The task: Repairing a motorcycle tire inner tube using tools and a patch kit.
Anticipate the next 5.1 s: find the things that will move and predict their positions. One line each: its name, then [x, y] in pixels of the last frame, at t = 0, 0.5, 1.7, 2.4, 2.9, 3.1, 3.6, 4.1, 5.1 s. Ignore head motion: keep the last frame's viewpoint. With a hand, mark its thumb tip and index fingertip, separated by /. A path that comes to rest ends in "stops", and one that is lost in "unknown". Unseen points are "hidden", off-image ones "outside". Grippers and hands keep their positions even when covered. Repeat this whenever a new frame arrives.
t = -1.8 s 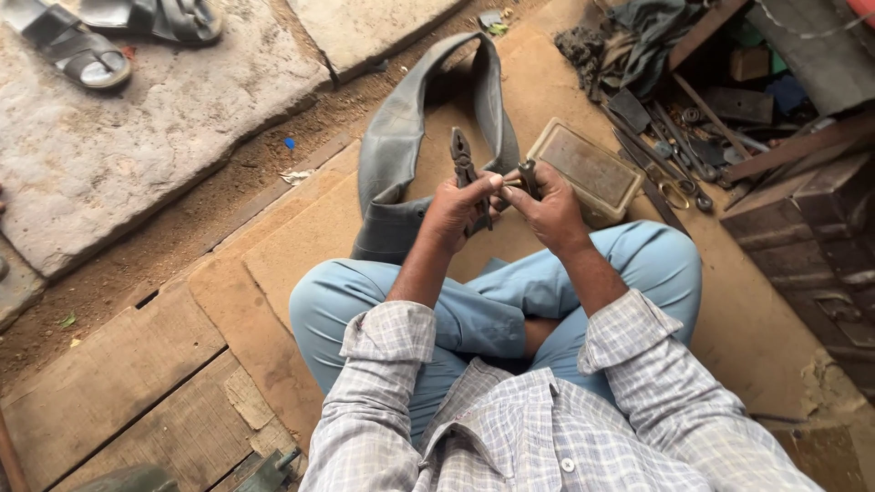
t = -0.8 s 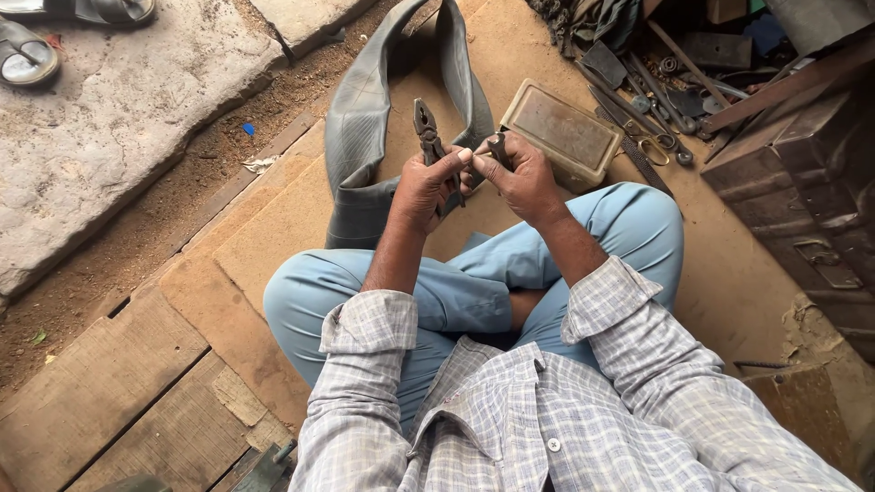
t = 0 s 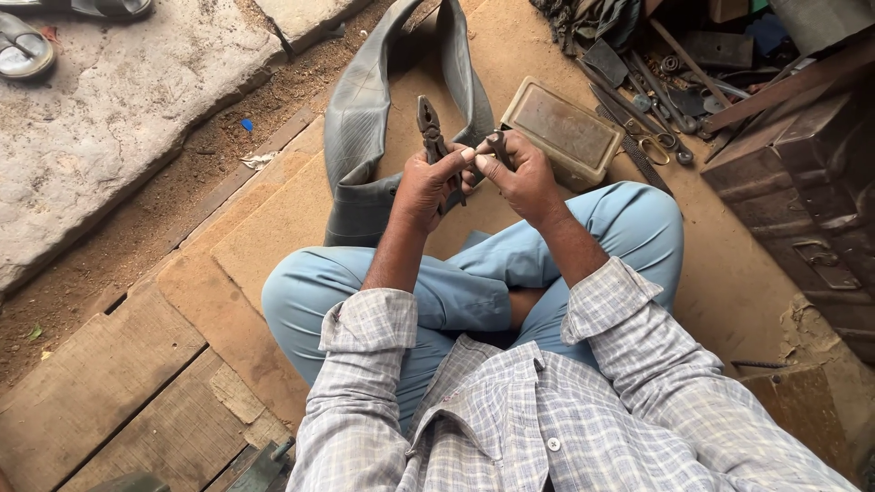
right hand: [483, 162]/[482, 149] [487, 159]/[485, 154] [485, 158]/[482, 154] [486, 155]/[485, 147] [489, 160]/[485, 145] [488, 160]/[485, 153] [487, 156]/[482, 154] [487, 147]/[484, 147] [501, 158]/[490, 141]

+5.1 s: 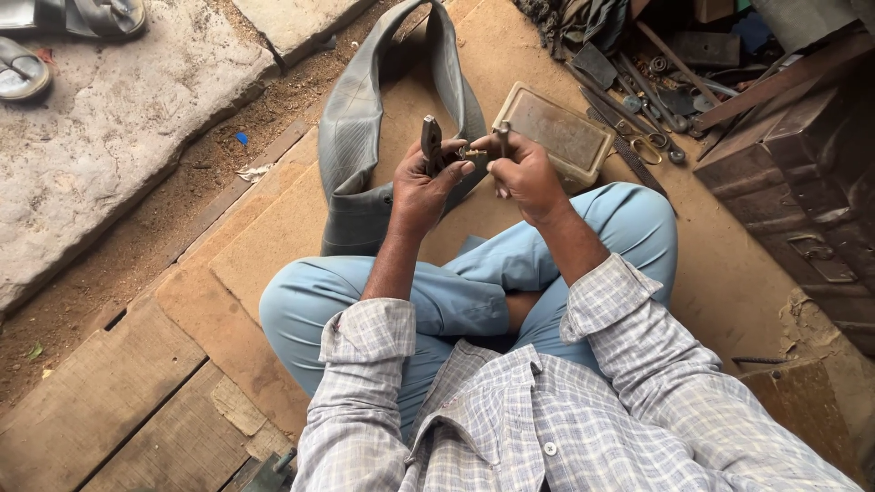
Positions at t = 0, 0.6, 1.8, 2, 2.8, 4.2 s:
small steel spanner: [503, 148] [501, 150] [514, 164] stops

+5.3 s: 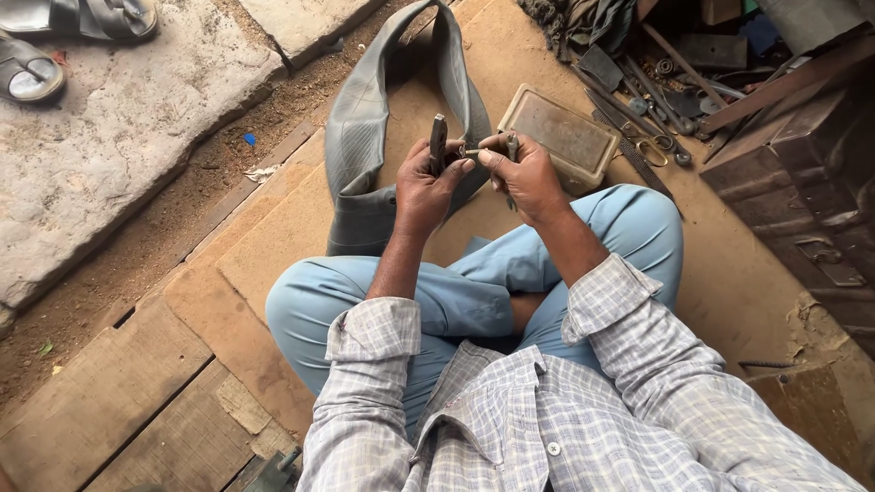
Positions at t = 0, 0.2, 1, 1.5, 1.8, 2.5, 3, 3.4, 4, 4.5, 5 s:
dark metal pliers: [437, 150] [438, 148] [417, 142] [412, 141] [410, 139] [407, 142] [405, 143] [415, 143] stops
small steel spanner: [511, 164] [514, 160] [505, 193] [487, 205] [476, 209] [471, 209] [542, 130] hidden hidden hidden hidden
metal valve stem: [469, 152] [471, 152] [452, 144] [450, 144] [447, 143] [439, 145] [442, 151] [447, 143] [461, 157] stops
left hand: [471, 164]/[463, 148] [471, 163]/[463, 149] [451, 151]/[444, 142] [447, 150]/[442, 145] [443, 150]/[440, 140] [439, 153]/[438, 133] [437, 153]/[438, 141] [443, 147]/[448, 144] [449, 147]/[451, 158] [450, 156]/[453, 159] [449, 155]/[454, 157]
right hand: [483, 153]/[485, 149] [483, 159]/[484, 144] [493, 158]/[489, 164] [487, 175]/[489, 178] [502, 170]/[502, 175] [479, 218]/[478, 211] [534, 134]/[546, 146] [537, 125]/[542, 119] [471, 161]/[470, 150] [470, 162]/[469, 155] [462, 159]/[465, 156]

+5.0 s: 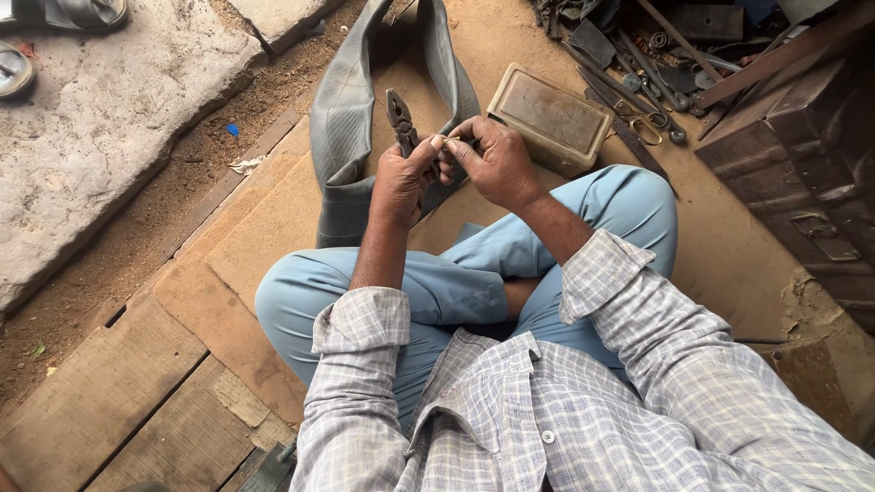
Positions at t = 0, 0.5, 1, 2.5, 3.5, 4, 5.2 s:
dark metal pliers: [405, 130] [401, 129] [448, 123] [479, 153] [492, 127] [483, 143] [486, 155]
left hand: [437, 139]/[443, 140] [441, 140]/[436, 124] [456, 162]/[446, 152] [438, 140]/[422, 109] [439, 141]/[419, 108] [436, 145]/[415, 110] [436, 142]/[436, 130]
right hand: [450, 142]/[454, 140] [462, 137]/[456, 129] [437, 128]/[443, 123] [492, 167]/[497, 152] [496, 148]/[499, 135] [490, 155]/[491, 138] [482, 172]/[484, 153]

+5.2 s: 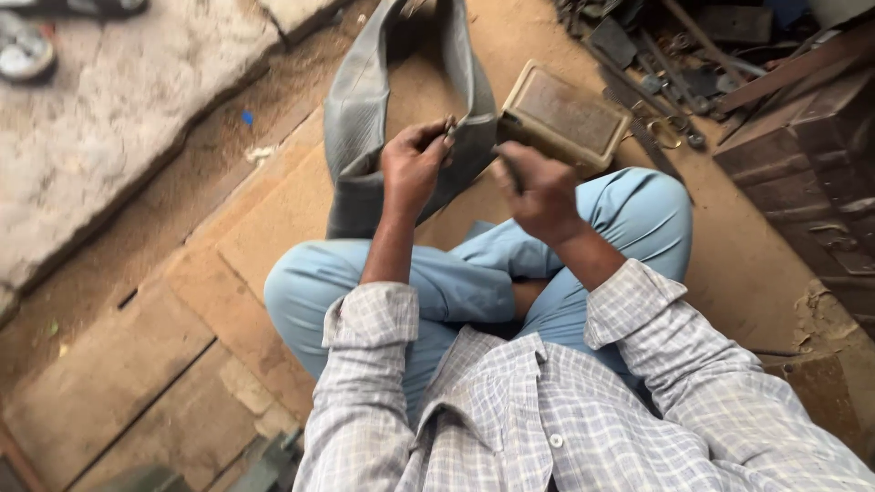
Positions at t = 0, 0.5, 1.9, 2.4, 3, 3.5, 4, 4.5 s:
dark metal pliers: [500, 153] [499, 146] [478, 159] stops
left hand: [449, 137]/[450, 125] [449, 135]/[447, 129] [452, 136]/[453, 124] [459, 144]/[457, 121] [457, 149]/[469, 117] [454, 149]/[468, 111] [453, 144]/[464, 131] [453, 141]/[467, 125]
right hand: [496, 170]/[498, 151] [500, 170]/[498, 156] [490, 177]/[486, 202] [486, 181]/[482, 210] [480, 189]/[474, 222] [488, 183]/[480, 218] [473, 185]/[475, 211] [476, 184]/[470, 210]

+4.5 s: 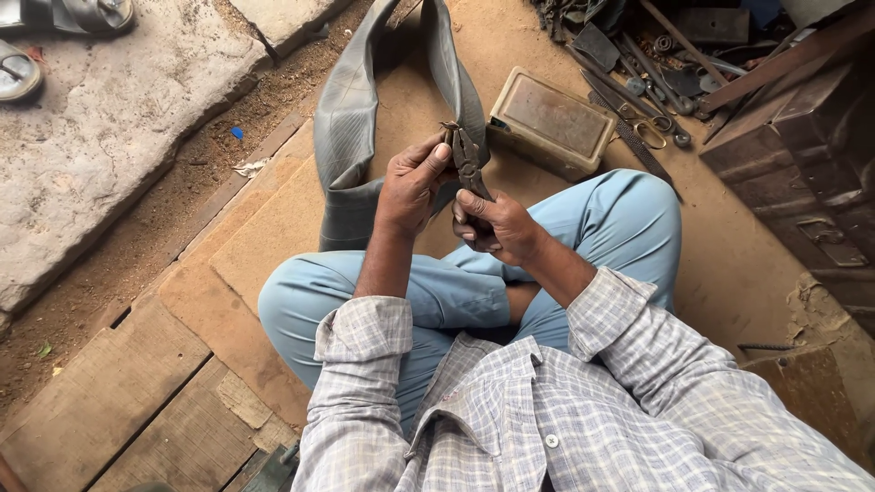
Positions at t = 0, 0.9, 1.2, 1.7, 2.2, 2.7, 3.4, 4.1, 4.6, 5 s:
dark metal pliers: [469, 169] [461, 170] [459, 178] [458, 182] [521, 148] [637, 93] [604, 137] [658, 142] [623, 142] [623, 142]
metal valve stem: [448, 133] [443, 138] [439, 139] [437, 140] [395, 133] [411, 149] [417, 146] [426, 145] [449, 147] [453, 149]
small metal valve fitting: hidden hidden hidden hidden hidden hidden [575, 123] [556, 128] stops
left hand: [442, 148]/[456, 131] [431, 139]/[445, 127] [430, 138]/[436, 130] [427, 139]/[432, 134] [390, 126]/[394, 126] [405, 134]/[408, 136] [414, 138]/[420, 140] [421, 138]/[427, 142] [433, 140]/[440, 142] [448, 148]/[442, 125]
right hand: [466, 189]/[462, 215] [458, 199]/[468, 217] [457, 202]/[465, 224] [457, 207]/[466, 229] [515, 161]/[504, 183] [621, 102]/[612, 119] [622, 156]/[621, 149] [647, 130]/[671, 123] [473, 145]/[470, 142] [462, 146]/[459, 151]

